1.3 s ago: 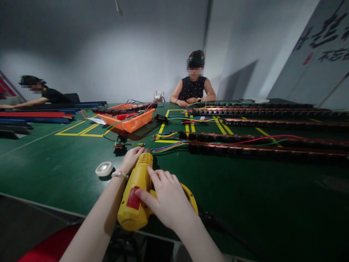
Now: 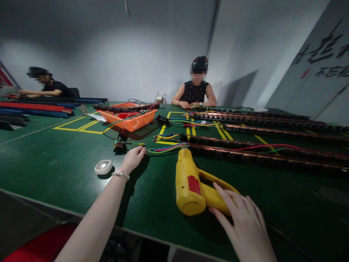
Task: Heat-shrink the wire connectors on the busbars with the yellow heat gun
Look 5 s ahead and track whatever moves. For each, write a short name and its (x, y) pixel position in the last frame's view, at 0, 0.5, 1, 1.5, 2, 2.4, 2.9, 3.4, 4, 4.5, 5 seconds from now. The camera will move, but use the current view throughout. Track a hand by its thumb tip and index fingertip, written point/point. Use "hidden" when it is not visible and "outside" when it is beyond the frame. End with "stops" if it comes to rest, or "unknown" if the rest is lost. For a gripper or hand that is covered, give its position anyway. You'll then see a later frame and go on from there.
yellow heat gun: (192, 186) (183, 186) (152, 195) (157, 194) (196, 183) (192, 184) (159, 194) (143, 199) (168, 193) (200, 192) (196, 192)
right hand: (214, 207)/(216, 185) (202, 209)/(208, 193) (174, 216)/(179, 196) (183, 208)/(182, 192) (220, 203)/(219, 187) (217, 205)/(218, 190) (185, 215)/(186, 197) (171, 221)/(171, 199) (196, 213)/(195, 195) (225, 216)/(227, 198) (208, 208)/(211, 197)

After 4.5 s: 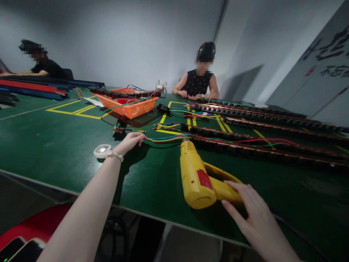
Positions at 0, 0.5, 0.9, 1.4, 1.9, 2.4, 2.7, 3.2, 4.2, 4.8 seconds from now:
yellow heat gun: (199, 178) (195, 179) (166, 187) (154, 191) (178, 187) (202, 179) (197, 181) (161, 187) (148, 189) (191, 176)
left hand: (147, 136)/(145, 141) (151, 139)/(146, 146) (151, 137)/(147, 147) (152, 137)/(143, 148) stops
right hand: (222, 200)/(225, 185) (206, 193)/(210, 183) (185, 204)/(183, 191) (180, 208)/(174, 194) (197, 198)/(195, 189) (213, 196)/(216, 181) (206, 199)/(213, 184) (175, 207)/(179, 187) (170, 206)/(168, 189) (206, 193)/(207, 180)

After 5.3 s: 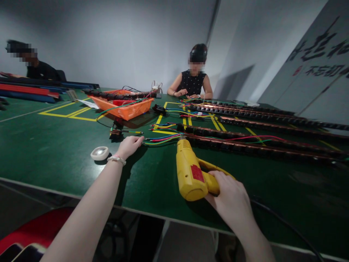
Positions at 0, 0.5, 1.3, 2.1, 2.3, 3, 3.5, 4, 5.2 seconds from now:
yellow heat gun: (193, 172) (172, 178) (138, 187) (189, 172) (189, 172) (155, 183) (145, 186) (166, 181) (152, 182)
right hand: (206, 187)/(209, 176) (184, 198)/(188, 186) (156, 210)/(163, 188) (205, 189)/(210, 180) (203, 189)/(209, 184) (173, 203)/(180, 196) (162, 209)/(172, 196) (184, 201)/(190, 187) (167, 203)/(176, 195)

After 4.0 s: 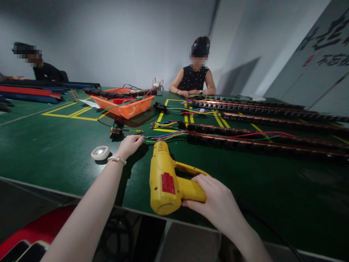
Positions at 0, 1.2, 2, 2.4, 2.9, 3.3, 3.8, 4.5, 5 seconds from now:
yellow heat gun: (167, 180) (153, 182) (148, 187) (181, 176) (188, 173) (164, 183) (155, 181) (160, 173) (179, 168)
bundle of colored busbar wires: (162, 137) (162, 136) (163, 137) (163, 138) (165, 138) (172, 137) (168, 137) (169, 136) (165, 137)
left hand: (144, 137)/(141, 146) (143, 131)/(142, 145) (144, 134)/(142, 145) (147, 137)/(145, 144) (150, 142)/(151, 141) (153, 146)/(152, 139) (150, 143)/(153, 139) (152, 137)/(153, 140) (153, 136)/(153, 138)
right hand: (185, 201)/(192, 187) (168, 204)/(177, 195) (164, 207)/(176, 191) (198, 195)/(205, 187) (201, 192)/(213, 191) (177, 200)/(191, 197) (168, 204)/(182, 190) (175, 200)/(184, 184) (194, 192)/(201, 179)

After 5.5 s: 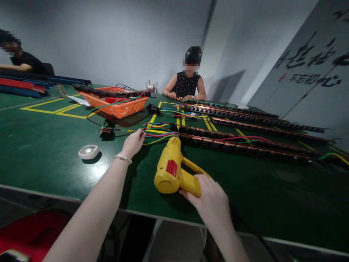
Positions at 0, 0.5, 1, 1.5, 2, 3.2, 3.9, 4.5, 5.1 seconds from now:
yellow heat gun: (172, 167) (149, 171) (141, 173) (148, 173) (166, 168) (146, 173) (157, 171) (171, 165) (168, 168)
right hand: (182, 189)/(193, 182) (159, 192)/(171, 186) (155, 193)/(165, 185) (165, 195)/(171, 181) (182, 188)/(187, 175) (162, 196)/(170, 181) (173, 193)/(179, 179) (186, 185)/(192, 176) (184, 189)/(189, 179)

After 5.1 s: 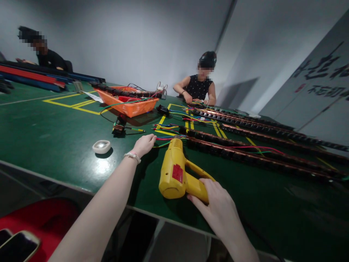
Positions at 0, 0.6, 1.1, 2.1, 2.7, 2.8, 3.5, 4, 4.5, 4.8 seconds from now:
yellow heat gun: (176, 171) (158, 179) (166, 177) (166, 174) (153, 178) (155, 178) (175, 167) (162, 171) (149, 175) (148, 175)
right hand: (191, 194)/(197, 184) (173, 205)/(182, 186) (182, 202)/(189, 185) (183, 198)/(189, 187) (170, 201)/(178, 185) (173, 200)/(180, 184) (190, 189)/(198, 180) (179, 194)/(184, 184) (165, 201)/(172, 185) (164, 201)/(171, 186)

